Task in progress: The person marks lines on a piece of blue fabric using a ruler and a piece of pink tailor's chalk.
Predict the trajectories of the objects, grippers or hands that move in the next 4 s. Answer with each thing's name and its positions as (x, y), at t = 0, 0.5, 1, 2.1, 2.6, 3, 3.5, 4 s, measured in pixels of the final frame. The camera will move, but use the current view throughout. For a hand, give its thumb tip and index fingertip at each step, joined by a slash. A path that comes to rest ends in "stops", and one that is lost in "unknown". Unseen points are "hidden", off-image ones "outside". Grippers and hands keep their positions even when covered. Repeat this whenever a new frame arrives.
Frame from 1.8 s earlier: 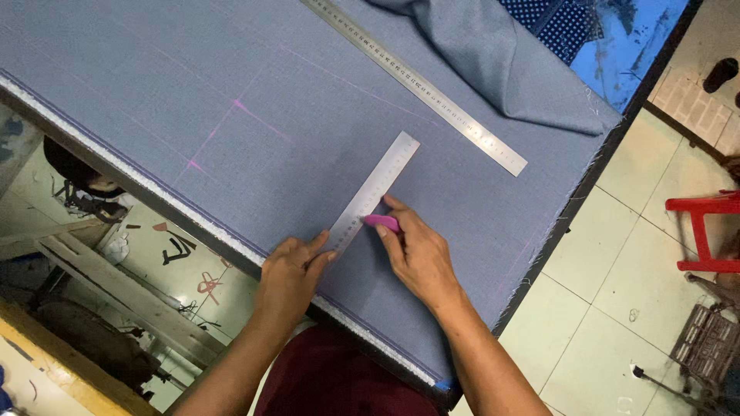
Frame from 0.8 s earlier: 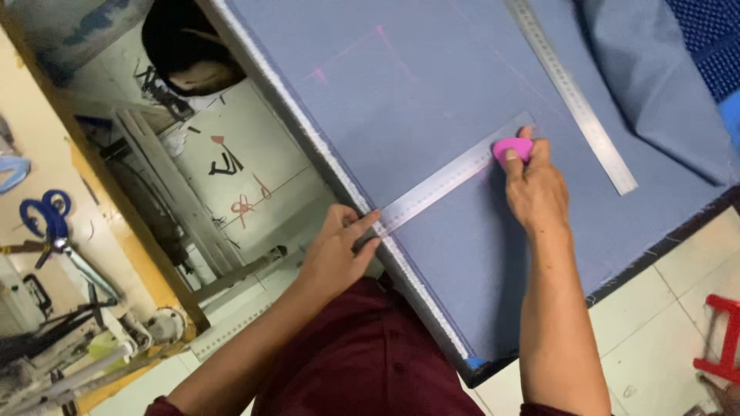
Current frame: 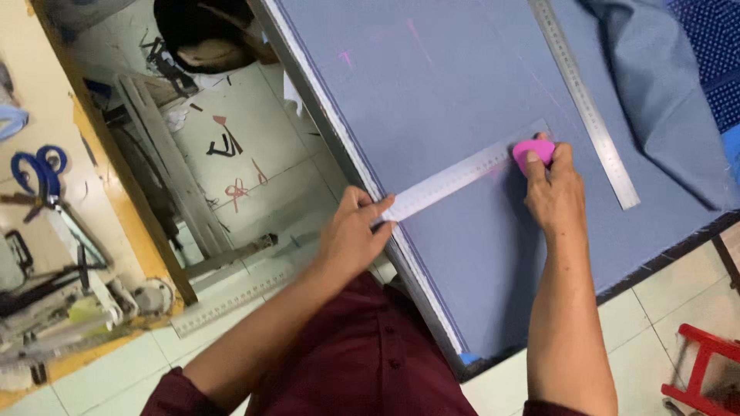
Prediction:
clear plastic ruler: (377, 217) (444, 329) (450, 338) (453, 330) (452, 332) (430, 301) (504, 124) (530, 150)
pink tailor's chalk: (533, 153) (610, 280) (610, 290) (644, 279) (636, 282) (624, 278) (618, 328) (551, 273)
left hand: (390, 227)/(390, 201) (453, 345)/(451, 315) (452, 346)/(458, 319) (461, 353)/(454, 315) (463, 352)/(457, 318) (431, 321)/(432, 290) (504, 124)/(505, 124) (511, 196)/(528, 163)
right hand: (534, 154)/(539, 158) (610, 284)/(612, 284) (609, 295)/(609, 292) (643, 277)/(643, 294) (633, 287)/(635, 275) (626, 289)/(617, 293) (619, 334)/(608, 318) (549, 275)/(573, 278)

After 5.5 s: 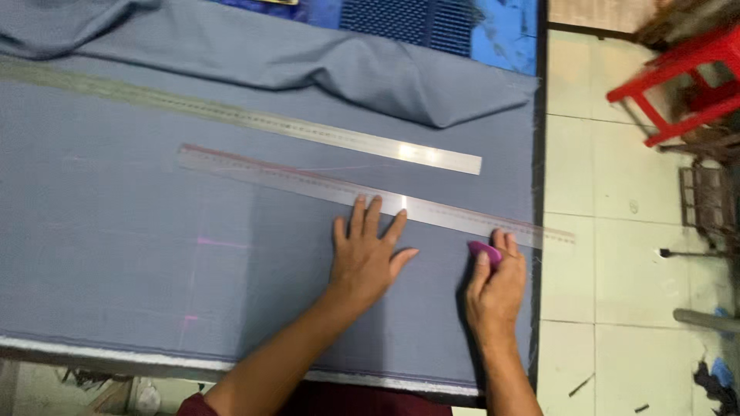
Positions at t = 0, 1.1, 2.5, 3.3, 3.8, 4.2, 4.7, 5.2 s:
clear plastic ruler: (370, 200) (363, 199) (369, 198) (360, 199) (362, 201) (368, 200) (359, 198) (343, 238)
pink tailor's chalk: (484, 252) (438, 198) (537, 215) (384, 181) (590, 222) (442, 246) (439, 249) (473, 283)
long steel ruler: (243, 118) (243, 118) (243, 118) (243, 118) (243, 118) (241, 117) (180, 76) (180, 76)
left hand: (417, 254)/(403, 216) (437, 261)/(421, 218) (441, 259)/(424, 213) (436, 257)/(416, 223) (434, 260)/(421, 214) (341, 145)/(340, 126) (361, 193)/(355, 173) (351, 246)/(353, 236)
right hand: (484, 254)/(494, 241) (430, 204)/(437, 196) (561, 219)/(543, 219) (381, 184)/(374, 176) (583, 230)/(581, 217) (435, 251)/(442, 243) (430, 248)/(438, 250) (462, 281)/(469, 280)

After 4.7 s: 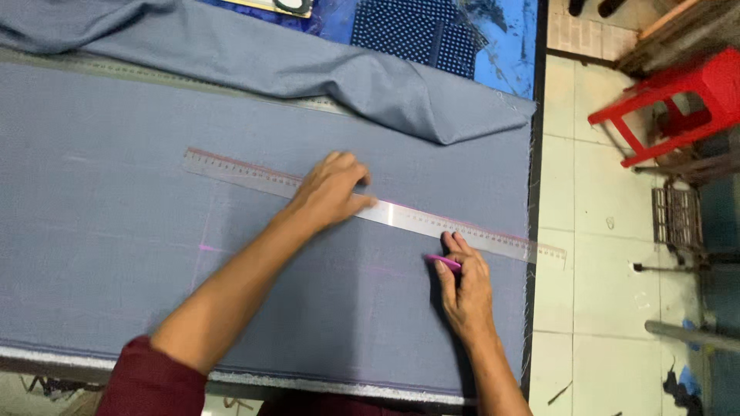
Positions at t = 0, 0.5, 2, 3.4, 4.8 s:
clear plastic ruler: (368, 209) (353, 248) (203, 152) (228, 152) (270, 170)
pink tailor's chalk: (445, 262) (480, 297) (414, 264) (428, 213) (440, 206)
left hand: (369, 204)/(364, 184) (361, 256)/(362, 246) (223, 143)/(212, 144) (272, 159)/(242, 161) (260, 167)/(241, 169)
right hand: (437, 261)/(445, 263) (471, 295)/(476, 294) (410, 264)/(405, 264) (423, 214)/(434, 228) (436, 207)/(436, 205)

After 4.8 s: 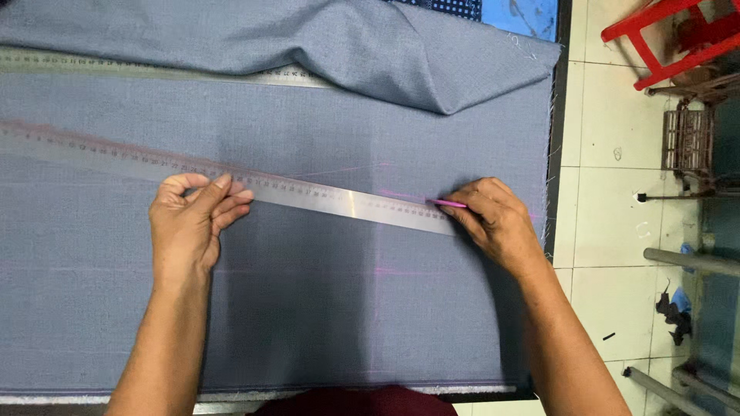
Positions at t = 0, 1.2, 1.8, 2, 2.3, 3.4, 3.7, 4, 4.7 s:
clear plastic ruler: (237, 184) (215, 158) (214, 132) (217, 129) (226, 110) (296, 50) (311, 41) (329, 32) (165, 111)
pink tailor's chalk: (449, 203) (425, 199) (418, 198) (416, 196) (413, 193) (401, 184) (397, 177) (396, 173) (510, 272)
left hand: (225, 176)/(203, 179) (219, 153)/(195, 158) (225, 129)/(201, 131) (227, 126)/(202, 128) (237, 107)/(215, 106) (299, 47)/(272, 30) (316, 38)/(289, 18) (332, 33)/(307, 9) (169, 10)/outside
right hand: (443, 204)/(444, 202) (419, 200)/(423, 200) (413, 199)/(414, 198) (409, 197)/(411, 196) (403, 194)/(404, 193) (395, 185)/(402, 189) (392, 177)/(398, 184) (391, 170)/(396, 180) (501, 269)/(493, 255)

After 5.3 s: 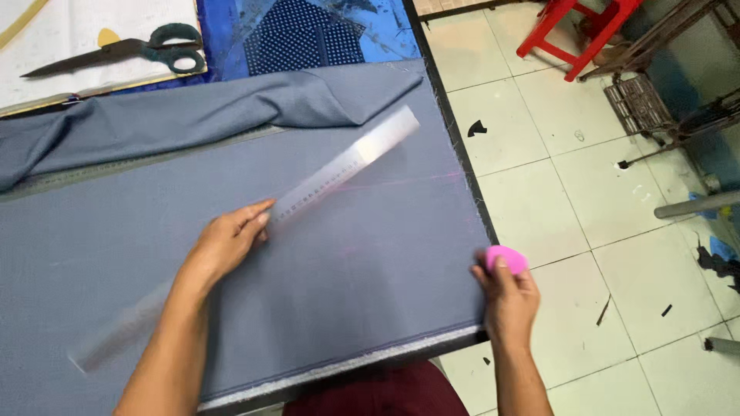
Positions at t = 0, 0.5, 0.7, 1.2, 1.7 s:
clear plastic ruler: (266, 222) (281, 197) (271, 193) stops
pink tailor's chalk: (505, 260) (474, 277) (469, 251) (454, 172) (449, 173)
left hand: (269, 220)/(276, 203) (315, 187)/(289, 188) (315, 187)/(290, 188) stops
right hand: (495, 258)/(493, 255) (469, 276)/(464, 278) (463, 252)/(459, 256) (452, 175)/(459, 183) (443, 176)/(453, 182)

